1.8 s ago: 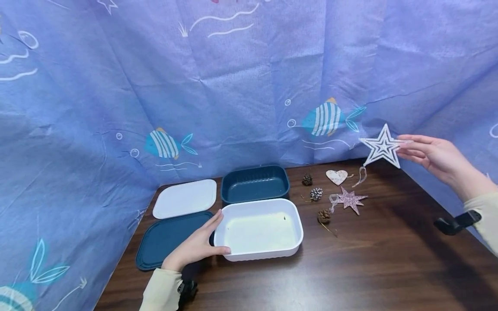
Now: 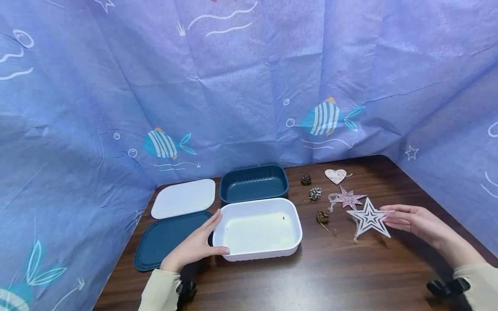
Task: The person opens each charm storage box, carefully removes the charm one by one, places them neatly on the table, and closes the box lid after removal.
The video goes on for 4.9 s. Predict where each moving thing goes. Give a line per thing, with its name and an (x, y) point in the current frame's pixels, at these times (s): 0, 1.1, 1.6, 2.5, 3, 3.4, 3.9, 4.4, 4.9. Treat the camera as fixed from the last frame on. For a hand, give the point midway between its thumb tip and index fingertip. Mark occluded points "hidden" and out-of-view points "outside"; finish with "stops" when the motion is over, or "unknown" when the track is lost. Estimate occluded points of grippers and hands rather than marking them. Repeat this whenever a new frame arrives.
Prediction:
white star ornament: (370, 219) (368, 234) stops
right hand: (389, 214) (385, 234) (386, 234) (386, 234) (386, 234) (386, 235) (386, 228) (342, 190) (265, 199)

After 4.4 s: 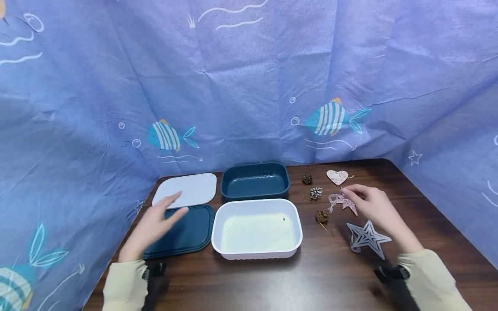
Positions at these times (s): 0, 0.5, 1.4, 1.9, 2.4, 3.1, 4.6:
dark teal box lid: (182, 231) (182, 231) (182, 231) (182, 231) (184, 226) (181, 235) (185, 220)
left hand: (182, 202) (127, 193) (136, 209) (146, 214) (151, 218) (148, 230) (128, 207)
right hand: (344, 191) (267, 196) (185, 266) (184, 279) (183, 269) (186, 273) (192, 249)

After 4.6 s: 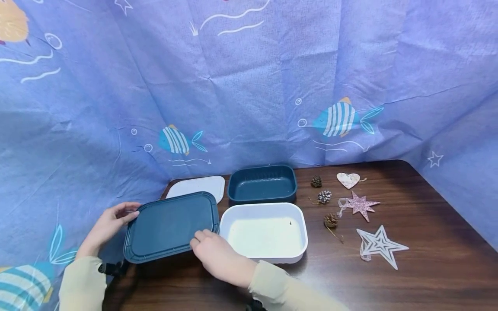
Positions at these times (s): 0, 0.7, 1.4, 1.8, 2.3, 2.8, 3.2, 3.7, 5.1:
dark teal box lid: (171, 226) (194, 191) (216, 180) (229, 173) (238, 161) (247, 153) (245, 151) (255, 168) (259, 182)
left hand: (138, 209) (151, 179) (182, 176) (191, 179) (200, 173) (204, 149) (203, 146) (219, 164) (230, 180)
right hand: (196, 251) (229, 209) (263, 187) (276, 173) (296, 155) (299, 155) (291, 150) (289, 163) (291, 178)

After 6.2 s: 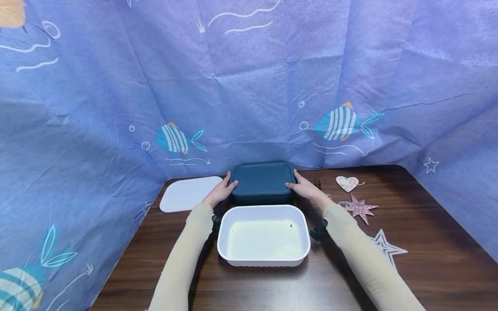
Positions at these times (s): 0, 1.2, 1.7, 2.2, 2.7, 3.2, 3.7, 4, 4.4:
white box lid: (189, 194) (189, 194) (189, 194) (189, 194) (184, 191) (186, 191) (179, 186) (176, 173) (168, 149)
left hand: (233, 176) (196, 167) (157, 169) (155, 186) (161, 198) (160, 199) (150, 197) (146, 184) (137, 155)

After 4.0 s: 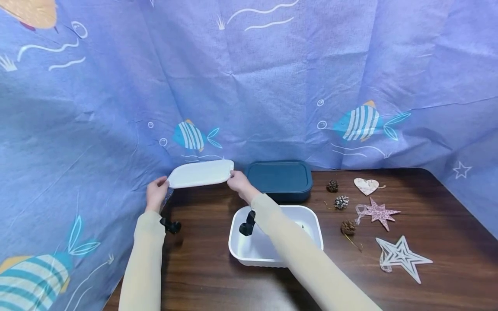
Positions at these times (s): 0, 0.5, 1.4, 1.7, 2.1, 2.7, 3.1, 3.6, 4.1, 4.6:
white box lid: (201, 174) (199, 148) (204, 119) (212, 119) (224, 128) (262, 179) (274, 205) (270, 205) (270, 216) (270, 226)
left hand: (163, 180) (156, 152) (157, 128) (160, 127) (164, 129) (197, 151) (214, 164) (206, 169) (216, 179) (227, 194)
right hand: (230, 177) (232, 150) (252, 112) (267, 105) (288, 105) (316, 141) (310, 158) (316, 161) (311, 176) (307, 193)

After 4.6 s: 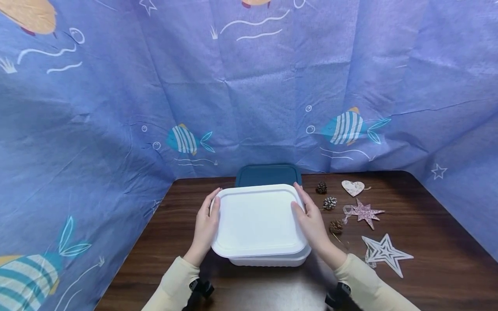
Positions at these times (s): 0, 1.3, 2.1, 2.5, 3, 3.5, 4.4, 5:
white box lid: (259, 220) (265, 235) (263, 240) (264, 245) (263, 246) (264, 245) (268, 235) (270, 229)
left hand: (219, 194) (231, 210) (230, 214) (229, 217) (228, 220) (229, 220) (236, 211) (239, 206)
right hand: (295, 193) (299, 211) unknown

